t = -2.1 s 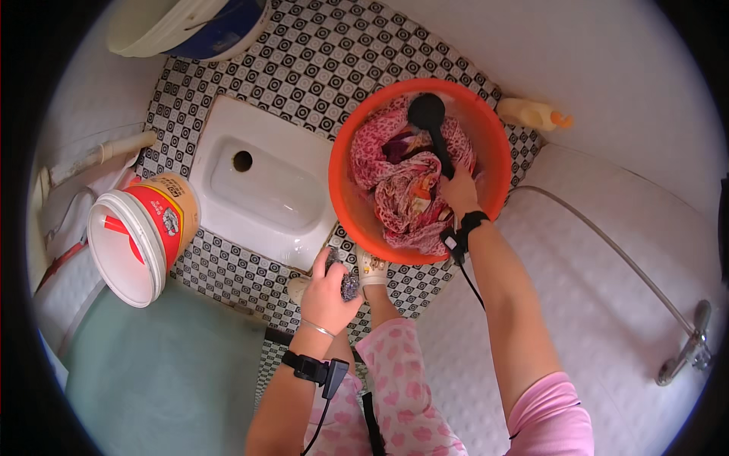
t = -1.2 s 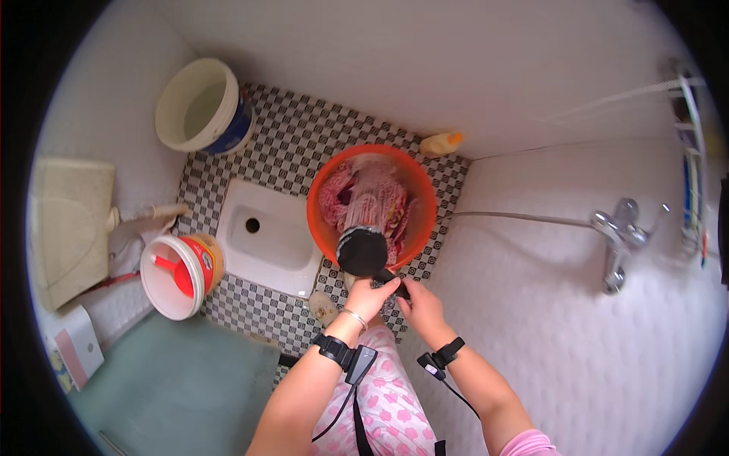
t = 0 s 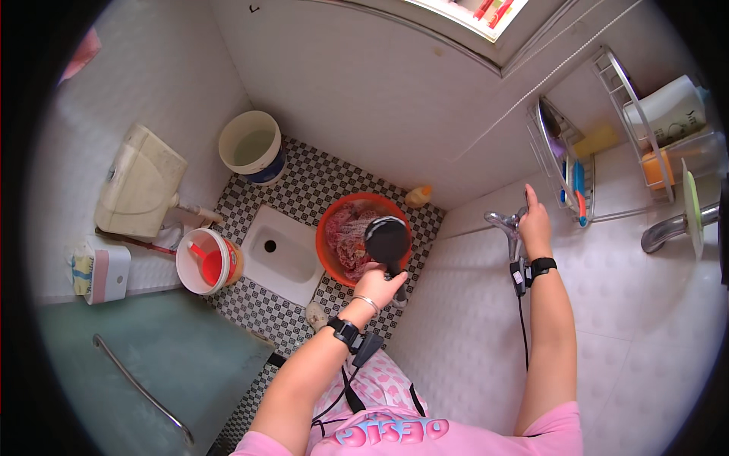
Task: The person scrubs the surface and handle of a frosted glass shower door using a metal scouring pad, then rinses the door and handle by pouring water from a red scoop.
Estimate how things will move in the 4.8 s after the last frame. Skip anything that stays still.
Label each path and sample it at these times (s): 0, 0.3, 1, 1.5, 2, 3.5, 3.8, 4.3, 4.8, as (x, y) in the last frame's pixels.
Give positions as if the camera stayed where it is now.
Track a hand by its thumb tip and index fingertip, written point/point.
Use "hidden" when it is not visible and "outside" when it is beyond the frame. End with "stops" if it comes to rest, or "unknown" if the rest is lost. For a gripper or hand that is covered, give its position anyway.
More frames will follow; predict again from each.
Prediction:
black handheld shower head: (388, 245) (399, 246) (247, 294) (169, 301) (156, 299) (201, 316) (227, 322) (251, 304) (309, 266)
metal scouring pad: hidden hidden hidden (200, 367) (202, 371) (221, 357) hidden hidden hidden
left hand: (404, 274)/(389, 269) (413, 275)/(397, 267) (264, 318)/(253, 317) (200, 357)/(193, 361) (202, 360)/(194, 365) (226, 348)/(214, 346) (247, 337)/(241, 334) (267, 316)/(269, 317) (328, 284)/(327, 288)
right hand: (528, 213)/(528, 184) (518, 213)/(525, 184) (286, 328)/(274, 312) (201, 346)/(193, 331) (188, 339)/(180, 327) (231, 344)/(222, 332) (263, 346)/(250, 334) (287, 336)/(275, 315) (412, 252)/(428, 226)

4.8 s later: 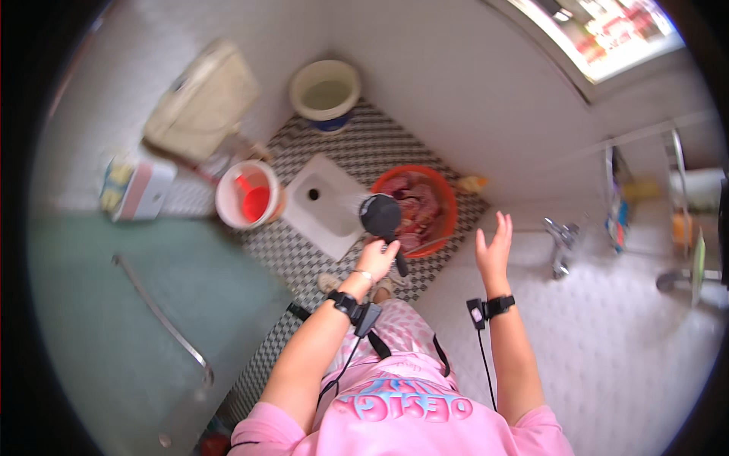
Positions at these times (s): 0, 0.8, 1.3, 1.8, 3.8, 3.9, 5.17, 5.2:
black handheld shower head: (383, 221) (505, 210) (580, 236) (578, 222) hidden hidden hidden hidden
metal scouring pad: hidden hidden (530, 246) (448, 210) (229, 269) (215, 275) (210, 264) (207, 270)
left hand: (399, 242)/(393, 246) (515, 236)/(501, 236) (542, 256)/(534, 233) (462, 216)/(446, 196) (262, 313)/(240, 314) (267, 312)/(246, 313) (252, 297)/(234, 305) (253, 298)/(234, 306)
right hand: (482, 233)/(502, 215) (499, 269)/(511, 248) (554, 268)/(567, 266) (552, 254)/(567, 250) (240, 273)/(221, 264) (227, 279)/(206, 271) (218, 263)/(203, 255) (217, 268)/(201, 261)

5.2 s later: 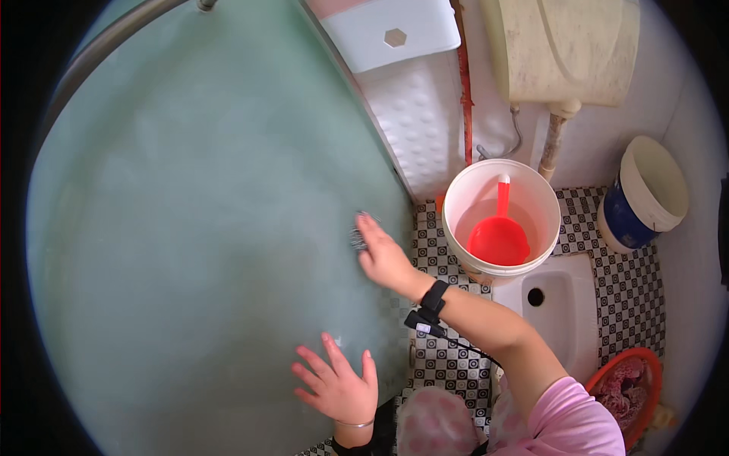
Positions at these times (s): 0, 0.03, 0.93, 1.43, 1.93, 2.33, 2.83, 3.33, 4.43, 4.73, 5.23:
metal scouring pad: (360, 236) (346, 237) (381, 222) (392, 223) (357, 209) (352, 203) (337, 222) (355, 224) (407, 236) (380, 233) (399, 256)
left hand: (365, 354)/(324, 335) (362, 356)/(321, 337) (381, 347)/(348, 326) (400, 333)/(370, 310) (395, 338)/(368, 315) stops
right hand: (372, 249)/(365, 214) (364, 253)/(354, 215) (387, 239)/(380, 209) (392, 237)/(389, 206) (370, 235)/(353, 199) (359, 229)/(350, 186) (358, 234)/(337, 198) (369, 244)/(355, 210) (406, 242)/(406, 222) (393, 247)/(383, 219) (402, 266)/(396, 243)

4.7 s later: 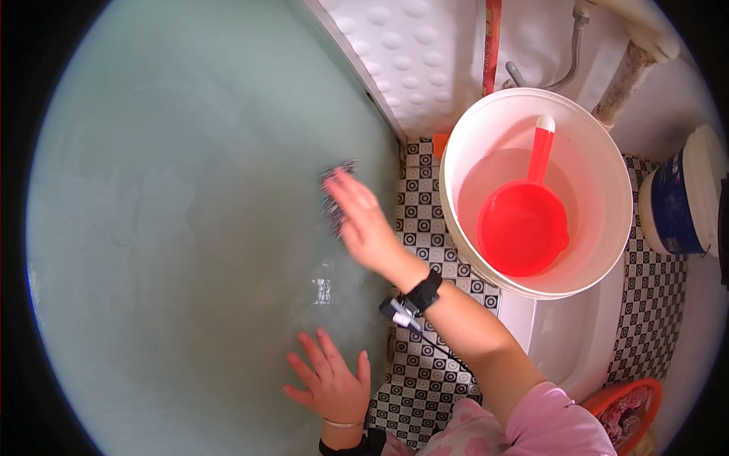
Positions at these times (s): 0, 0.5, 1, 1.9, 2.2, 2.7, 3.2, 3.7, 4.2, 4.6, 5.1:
metal scouring pad: (337, 198) (368, 230) (371, 263) (379, 300) (342, 328) (353, 295) (368, 262) (330, 301) (308, 363) (279, 315) (281, 324)
right hand: (358, 217)/(341, 177) (373, 244)/(364, 211) (373, 277)/(367, 245) (380, 319)/(378, 287) (358, 345)/(338, 315) (368, 316)/(347, 287) (371, 285)/(353, 249) (348, 326)/(314, 306) (335, 383)/(300, 378) (313, 331)/(257, 309) (319, 336)/(254, 324)

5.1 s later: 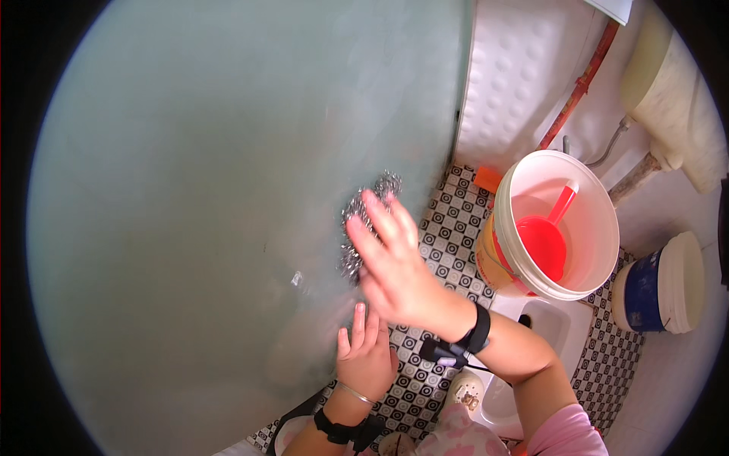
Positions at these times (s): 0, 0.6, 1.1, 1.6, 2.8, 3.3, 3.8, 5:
metal scouring pad: (364, 225) (425, 114) (423, 140) (427, 160) (407, 166) (397, 180) (389, 215) (426, 160)
right hand: (381, 256)/(353, 206) (421, 151)/(427, 85) (418, 172)/(423, 113) (418, 189)/(429, 139) (414, 192)/(417, 141) (403, 206)/(410, 148) (384, 246)/(389, 195) (409, 174)/(420, 139)

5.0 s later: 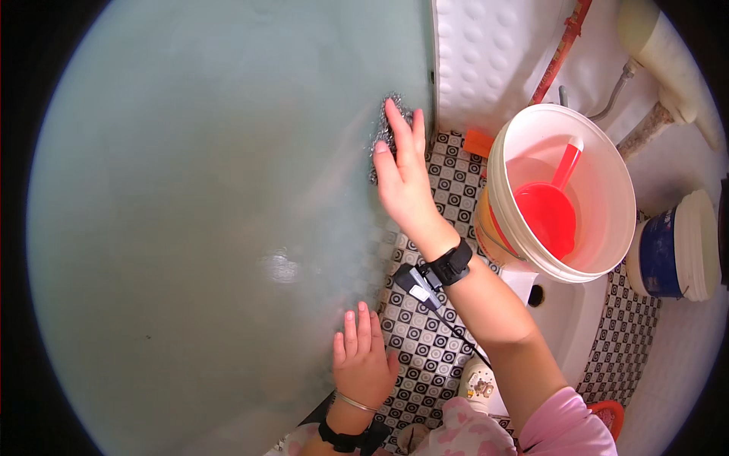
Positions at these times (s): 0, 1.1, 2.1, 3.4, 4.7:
metal scouring pad: (390, 137) (230, 301) (203, 434) hidden hidden
left hand: (389, 356)/(370, 316) outside outside/(215, 408) outside/(241, 423) outside/(245, 417)
right hand: (372, 158)/(377, 114) (254, 358)/(199, 315) (223, 442)/(158, 450) unknown

